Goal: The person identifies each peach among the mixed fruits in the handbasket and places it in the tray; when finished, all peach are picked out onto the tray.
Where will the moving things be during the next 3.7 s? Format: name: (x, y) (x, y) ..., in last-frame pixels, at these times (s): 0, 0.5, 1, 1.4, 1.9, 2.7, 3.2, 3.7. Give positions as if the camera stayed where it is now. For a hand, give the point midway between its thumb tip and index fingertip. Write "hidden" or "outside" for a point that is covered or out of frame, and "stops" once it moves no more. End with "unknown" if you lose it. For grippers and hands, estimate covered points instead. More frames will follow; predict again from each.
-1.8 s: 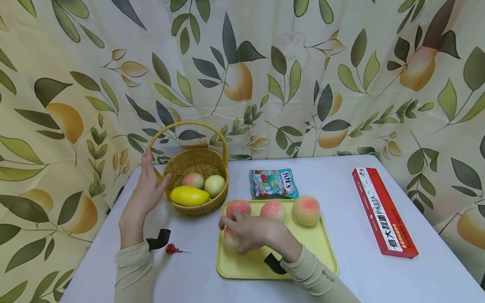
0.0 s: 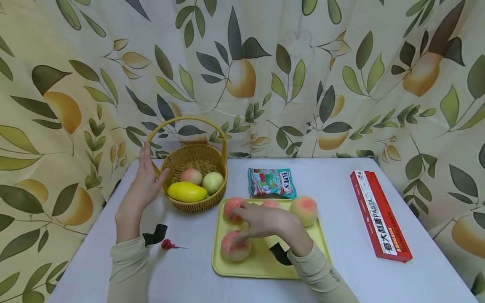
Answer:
pink and yellow peach: (191, 178) (191, 178) (191, 178) (191, 178) (188, 178) (249, 193) (270, 219) (267, 229)
right hand: (240, 227) (208, 186) unknown

